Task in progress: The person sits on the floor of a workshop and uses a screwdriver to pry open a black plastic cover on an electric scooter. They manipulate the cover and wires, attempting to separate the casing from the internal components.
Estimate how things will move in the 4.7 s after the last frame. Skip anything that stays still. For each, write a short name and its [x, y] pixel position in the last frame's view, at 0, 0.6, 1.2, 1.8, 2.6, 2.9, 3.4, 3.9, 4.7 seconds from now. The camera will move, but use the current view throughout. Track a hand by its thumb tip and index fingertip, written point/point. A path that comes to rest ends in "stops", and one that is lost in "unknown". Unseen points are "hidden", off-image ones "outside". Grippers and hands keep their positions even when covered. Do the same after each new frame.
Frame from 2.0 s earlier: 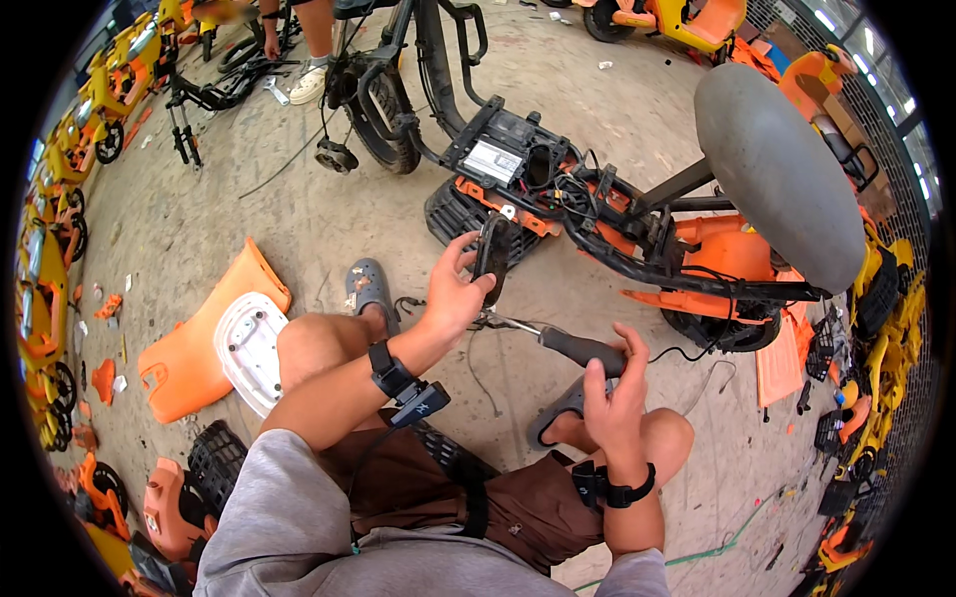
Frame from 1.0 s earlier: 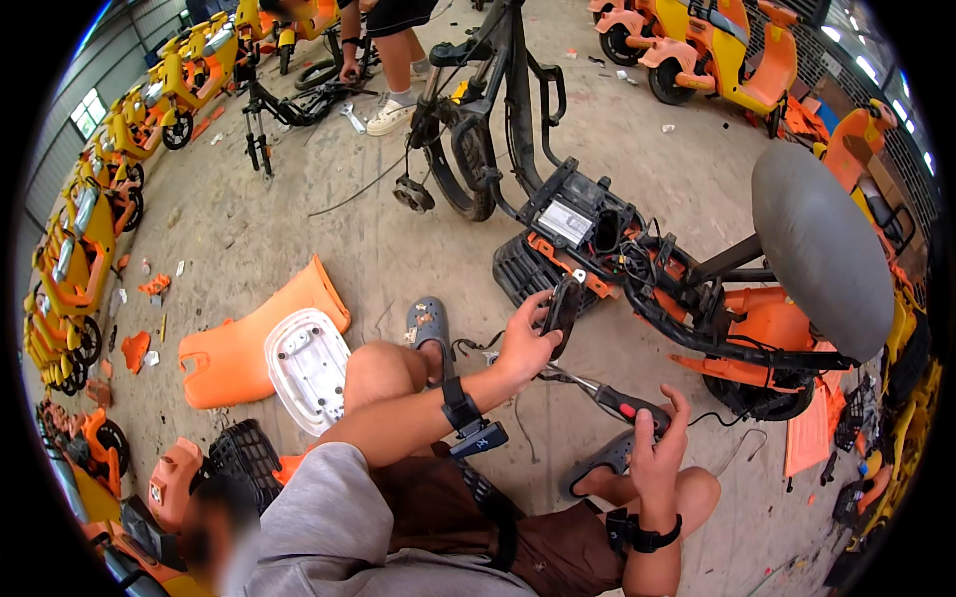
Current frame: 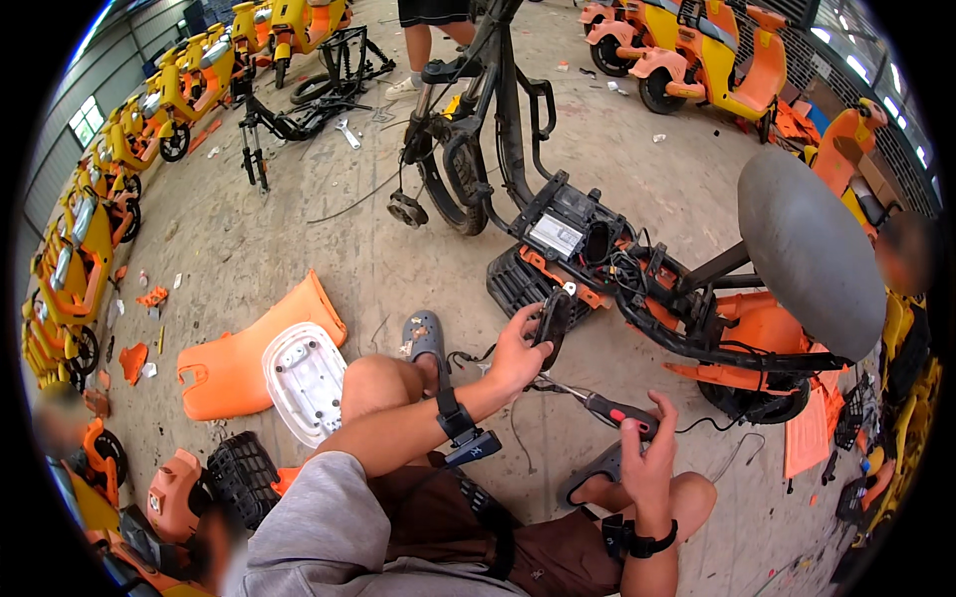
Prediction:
black oval plastic cover: [554, 327] [554, 328] [556, 326] [556, 326] [552, 324] [549, 328] [543, 315] [548, 324] [539, 306]
black and red screwdriver: [602, 406] [602, 407] [599, 407] [600, 404] [595, 408] [591, 412] [606, 473] [573, 542] [555, 477]
left hand: [550, 346]/[542, 305] [550, 348]/[543, 306] [549, 348]/[545, 307] [549, 348]/[545, 306] [545, 349]/[541, 307] [541, 350]/[537, 311] [534, 332]/[527, 291] [539, 336]/[537, 296] [533, 318]/[530, 279]
right hand: [627, 424]/[653, 394] [627, 430]/[651, 397] [617, 434]/[646, 398] [620, 426]/[643, 400] [617, 425]/[632, 414] [616, 422]/[624, 418] [608, 503]/[614, 483] [554, 590]/outside [556, 487]/[571, 472]

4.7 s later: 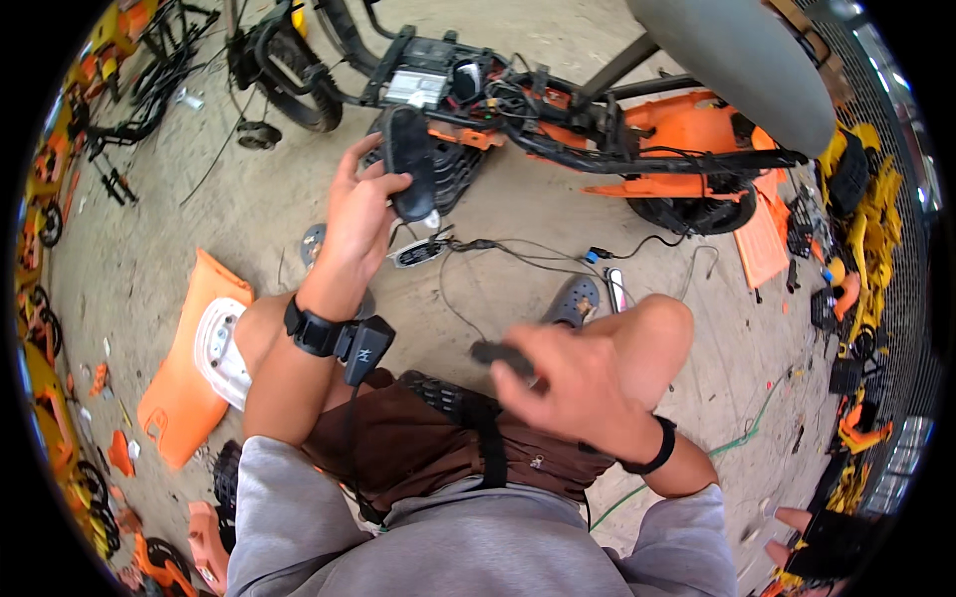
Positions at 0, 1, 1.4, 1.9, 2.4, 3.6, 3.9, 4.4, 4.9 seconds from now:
black oval plastic cover: [409, 163] [412, 162] [410, 165] [411, 166] [410, 164] [435, 163] stops
black and red screwdriver: [497, 355] [468, 291] [469, 295] [468, 296] [479, 292] [588, 240] [594, 235] [587, 231] [584, 233]
left hand: [405, 177]/[389, 138] [405, 176]/[392, 139] [405, 178]/[391, 140] [405, 180]/[390, 143] [404, 179]/[391, 141] [424, 165]/[421, 143] [427, 164]/[434, 146] [430, 169]/[431, 146] [435, 176]/[431, 148]
right hand: [505, 367]/[515, 344] [467, 291]/[480, 284] [469, 294]/[481, 287] [467, 297]/[480, 290] [482, 289]/[495, 286] [651, 220]/[621, 236] [651, 220]/[621, 236] [645, 217]/[625, 239] [643, 218]/[621, 238]

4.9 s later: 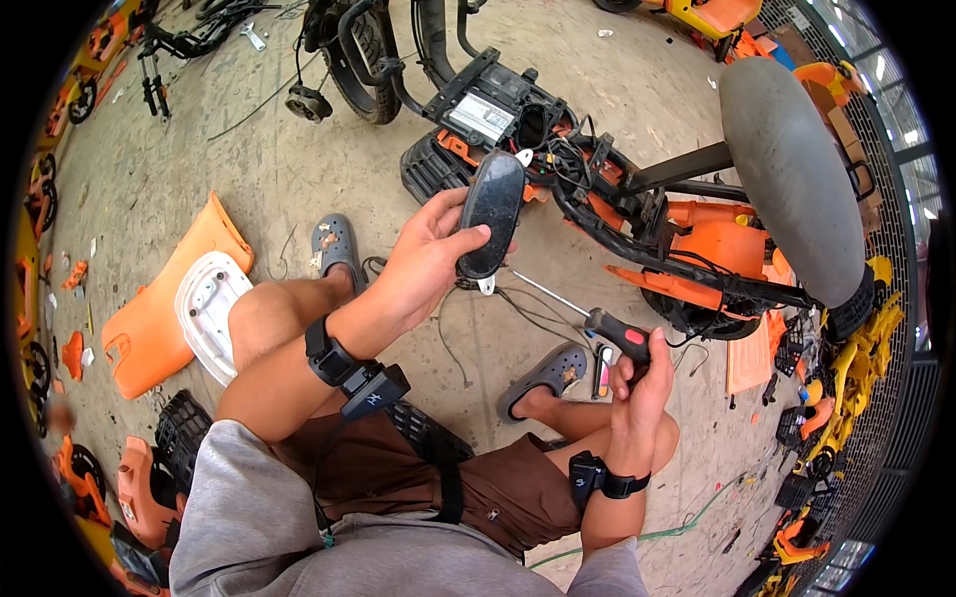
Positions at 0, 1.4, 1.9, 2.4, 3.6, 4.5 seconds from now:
black oval plastic cover: [491, 215] [483, 218] [496, 237] [493, 241] [485, 251] [481, 256]
black and red screwdriver: [603, 324] [615, 324] [594, 341] [586, 343] [562, 332] [558, 327]
left hand: [486, 229]/[488, 195] [488, 257]/[476, 200] [494, 253]/[488, 214] [493, 255]/[488, 219] [479, 267]/[475, 230] [477, 266]/[477, 232]
right hand: [663, 328]/[636, 339] [675, 338]/[648, 338] [646, 360]/[642, 343] [638, 364]/[636, 344] [608, 358]/[660, 309] [620, 361]/[648, 313]

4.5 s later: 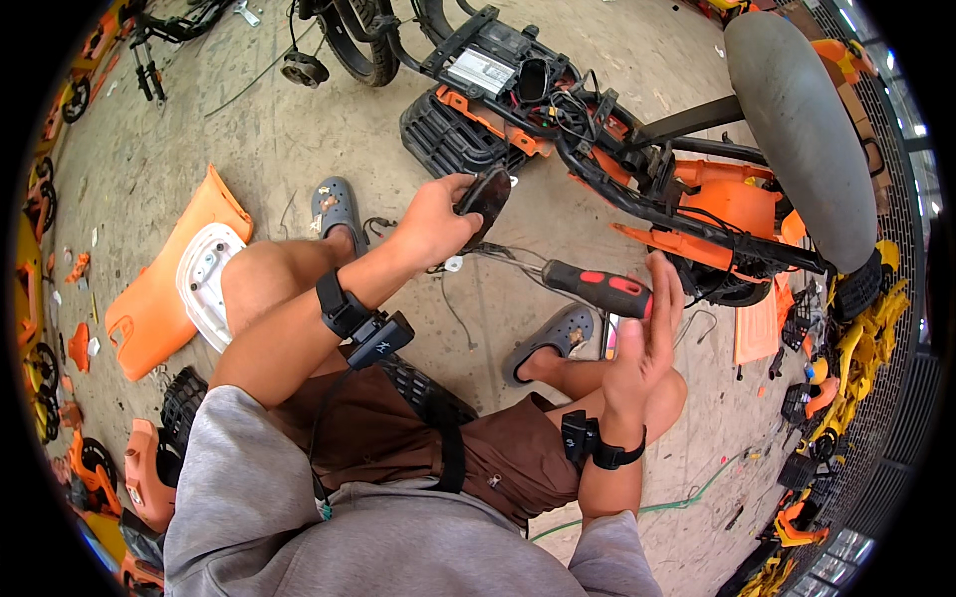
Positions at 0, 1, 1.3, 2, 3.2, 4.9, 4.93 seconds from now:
black oval plastic cover: [482, 207] [486, 208] [485, 208] [486, 210] [488, 214] [491, 223] [493, 225]
left hand: [479, 217]/[478, 184] [482, 221]/[480, 185] [482, 221]/[480, 187] [479, 222]/[479, 187] [482, 223]/[484, 191] [488, 235]/[488, 203] [489, 236]/[489, 204]
right hand: [630, 312]/[659, 262] [631, 315]/[651, 272] [633, 315]/[648, 271] [638, 316]/[657, 266] [635, 317]/[643, 275] [602, 309]/[632, 277] [606, 306]/[634, 275]

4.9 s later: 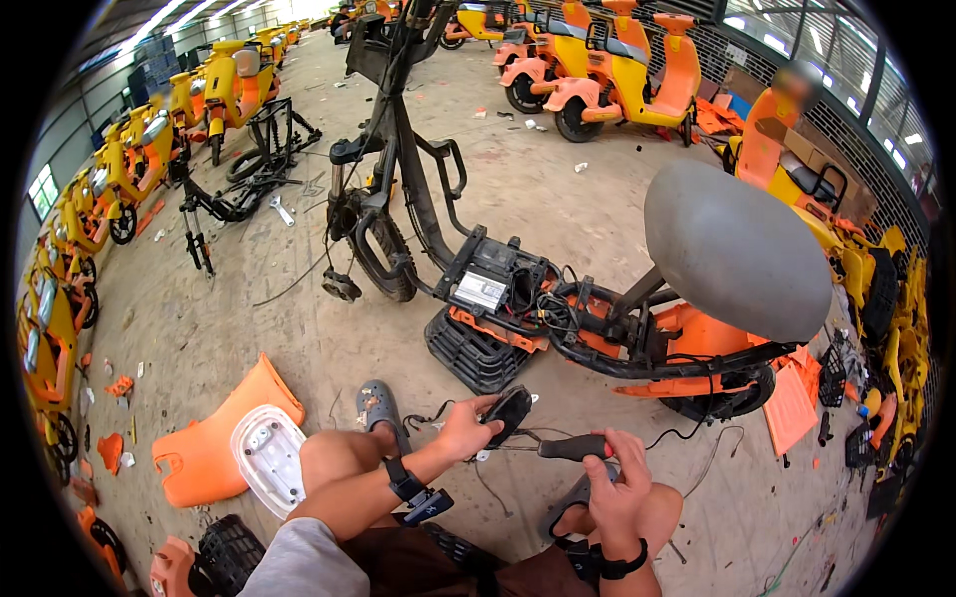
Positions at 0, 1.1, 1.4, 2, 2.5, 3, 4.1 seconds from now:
black oval plastic cover: [505, 415] [491, 413] [497, 391] [496, 377] [482, 369] [476, 364] [471, 364]
black and red screwdriver: [557, 449] [547, 442] [553, 436] [595, 423] [519, 465] [519, 474] [494, 471]
left hand: [502, 424]/[500, 399] [487, 419]/[487, 395] [490, 404]/[485, 377] [489, 399]/[490, 368] [478, 379]/[475, 347] [482, 388]/[469, 348] [478, 387]/[466, 347]
right hand: [585, 459]/[601, 433] [566, 449]/[585, 426] [588, 444]/[608, 420] [641, 435]/[654, 416] [522, 465]/[530, 452] [518, 479]/[525, 465] [496, 479]/[501, 466]

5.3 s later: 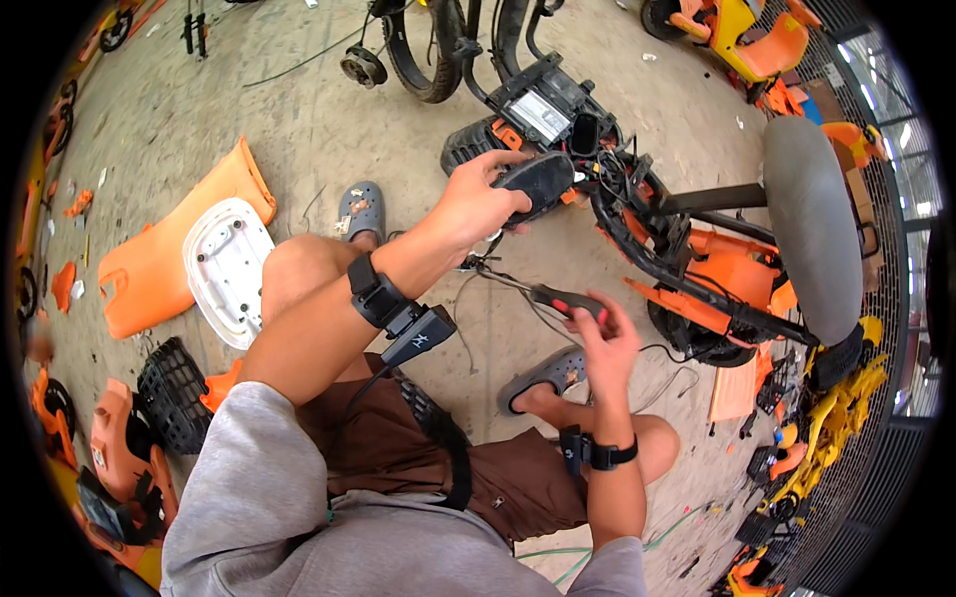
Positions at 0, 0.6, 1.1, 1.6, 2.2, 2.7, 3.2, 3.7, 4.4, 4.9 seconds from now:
black oval plastic cover: [535, 185] [536, 202] [544, 213] [547, 220] stops
black and red screwdriver: [550, 297] [644, 318] [641, 316] [636, 313] [633, 313] [635, 313] [629, 316] [626, 319] [629, 313] [630, 303]
left hand: [531, 204]/[531, 167] [533, 202]/[534, 178] [539, 203]/[540, 190] [543, 212]/[543, 195] [544, 212]/[542, 195] [544, 213]/[541, 197] [542, 213]/[538, 198] [542, 213]/[537, 199] [542, 215]/[541, 198] [543, 226]/[545, 202]
right hand: [581, 311]/[588, 293] [689, 355]/[698, 331] [682, 359]/[697, 334] [674, 358]/[689, 332] [662, 363]/[689, 337] [662, 366]/[692, 342] [649, 375]/[685, 352] [649, 376]/[683, 351] [658, 366]/[685, 339] [678, 345]/[710, 313]

